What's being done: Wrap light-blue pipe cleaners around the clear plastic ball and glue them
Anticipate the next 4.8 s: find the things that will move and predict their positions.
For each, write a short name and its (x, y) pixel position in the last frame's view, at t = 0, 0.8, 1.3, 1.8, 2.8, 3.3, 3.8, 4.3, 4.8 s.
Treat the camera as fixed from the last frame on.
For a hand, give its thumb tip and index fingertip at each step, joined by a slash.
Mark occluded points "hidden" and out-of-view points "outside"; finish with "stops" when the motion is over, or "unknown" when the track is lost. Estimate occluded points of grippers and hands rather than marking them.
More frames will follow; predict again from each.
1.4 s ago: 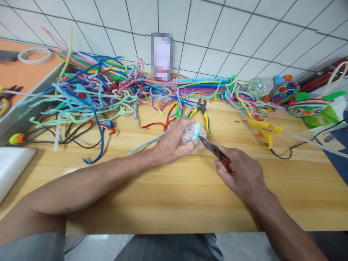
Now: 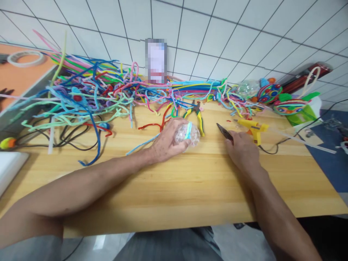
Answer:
clear plastic ball with blue-green bands: (187, 135) (188, 135) (190, 137) (189, 137) (194, 139) (189, 138) stops
red-handled needle-nose pliers: (229, 136) (235, 144) stops
left hand: (186, 142)/(188, 124) (187, 138)/(189, 122) (189, 144)/(192, 125) (189, 144)/(192, 125) (195, 145)/(196, 127) (191, 148)/(194, 128) stops
right hand: (228, 138)/(228, 132) (188, 146)/(194, 124) (188, 149)/(196, 127) (187, 148)/(197, 127) (189, 149)/(201, 127) (188, 151)/(198, 128) stops

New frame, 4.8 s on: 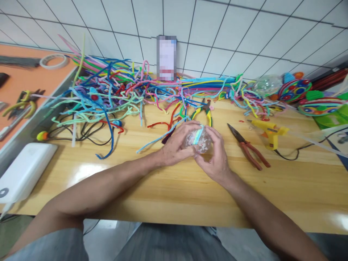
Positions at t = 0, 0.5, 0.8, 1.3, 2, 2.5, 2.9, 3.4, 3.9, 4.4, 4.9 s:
left hand: (199, 151)/(205, 130) (199, 150)/(204, 130) (199, 150)/(205, 130) (198, 150)/(205, 130) (197, 151)/(204, 130) (199, 153)/(204, 129) (196, 142)/(204, 129) (196, 145)/(203, 128) (198, 152)/(204, 128) (199, 150)/(201, 126) (203, 147)/(203, 124)

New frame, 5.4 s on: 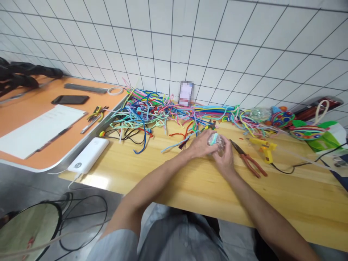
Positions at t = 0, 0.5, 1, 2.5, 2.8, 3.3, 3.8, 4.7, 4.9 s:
clear plastic ball with blue-green bands: (216, 142) (206, 152) (203, 132) stops
light-blue pipe cleaner: (178, 144) (178, 144) (176, 145) (222, 114) (221, 116) (222, 114) (223, 118) (224, 116) (230, 113)
left hand: (217, 146)/(217, 134) (208, 160)/(209, 144) (198, 132)/(197, 132) (221, 115)/(210, 124) (219, 117)/(209, 125) (217, 117)/(211, 125) (221, 120)/(220, 127) (219, 119)/(209, 127) (219, 118)/(210, 124)
right hand: (210, 149)/(219, 136) (219, 151)/(217, 139) (209, 140)/(206, 139) (235, 108)/(225, 109) (232, 109)/(221, 117) (235, 109)/(221, 113) (232, 111)/(223, 119) stops

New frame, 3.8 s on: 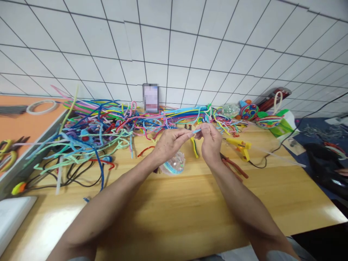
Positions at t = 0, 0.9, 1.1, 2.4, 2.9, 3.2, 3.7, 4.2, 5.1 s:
light-blue pipe cleaner: (196, 131) (197, 130) (203, 125) (226, 128) (238, 105) (227, 108) (219, 109) (222, 110) (235, 108)
left hand: (194, 135)/(195, 141) (192, 134)/(182, 143) (191, 133)/(183, 141) (197, 138)/(186, 146) (195, 139)/(185, 147) (190, 134)/(183, 143) (198, 142)/(196, 147) (198, 139)/(189, 148) (195, 147)/(184, 154)
right hand: (204, 122)/(197, 130) (204, 121)/(197, 126) (202, 120)/(196, 128) (205, 121)/(198, 128) (202, 124)/(195, 131) (197, 128)/(194, 130) (202, 122)/(200, 132) (204, 121)/(200, 130) (208, 122)/(203, 128)

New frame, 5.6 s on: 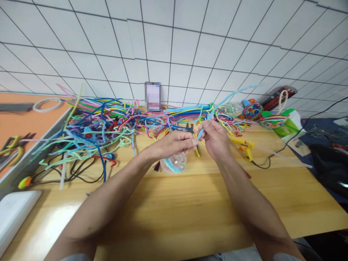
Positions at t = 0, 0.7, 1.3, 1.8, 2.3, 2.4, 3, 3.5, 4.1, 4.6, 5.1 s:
light-blue pipe cleaner: (221, 103) (232, 105) (231, 107) (234, 107) (233, 108) (233, 108) (234, 107) (236, 110) (234, 109) (232, 106) (238, 106)
left hand: (201, 143)/(192, 150) (195, 124)/(196, 135) (201, 141)/(194, 139) (196, 125)/(188, 135) (198, 136)/(192, 134) (198, 134)/(191, 135) (185, 123)/(182, 126) (192, 129)/(181, 141) (192, 133)/(184, 143) (201, 141)/(196, 147) (197, 136)/(186, 147)
right hand: (204, 120)/(200, 129) (212, 115)/(207, 125) (210, 115)/(204, 124) (212, 115)/(207, 123) (213, 115)/(209, 122) (213, 114)/(209, 122) (210, 115)/(207, 123) (205, 117)/(200, 124) (204, 119)/(200, 127) (208, 117)/(203, 127) (212, 116)/(204, 125)

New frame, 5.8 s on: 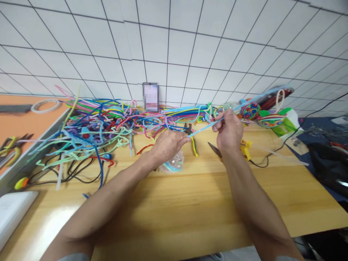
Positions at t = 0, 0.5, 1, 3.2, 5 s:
clear plastic ball with blue-green bands: (172, 163) (172, 163) (170, 159) (189, 157) (190, 156)
light-blue pipe cleaner: (235, 109) (229, 104) (209, 136) hidden (210, 137)
left hand: (190, 139)/(182, 147) (193, 138)/(183, 145) (172, 162)/(163, 141) (195, 171)/(189, 144) (194, 170)/(188, 145)
right hand: (230, 105)/(217, 119) (207, 119)/(202, 121) (203, 152)/(201, 155) (195, 164)/(196, 152) unknown

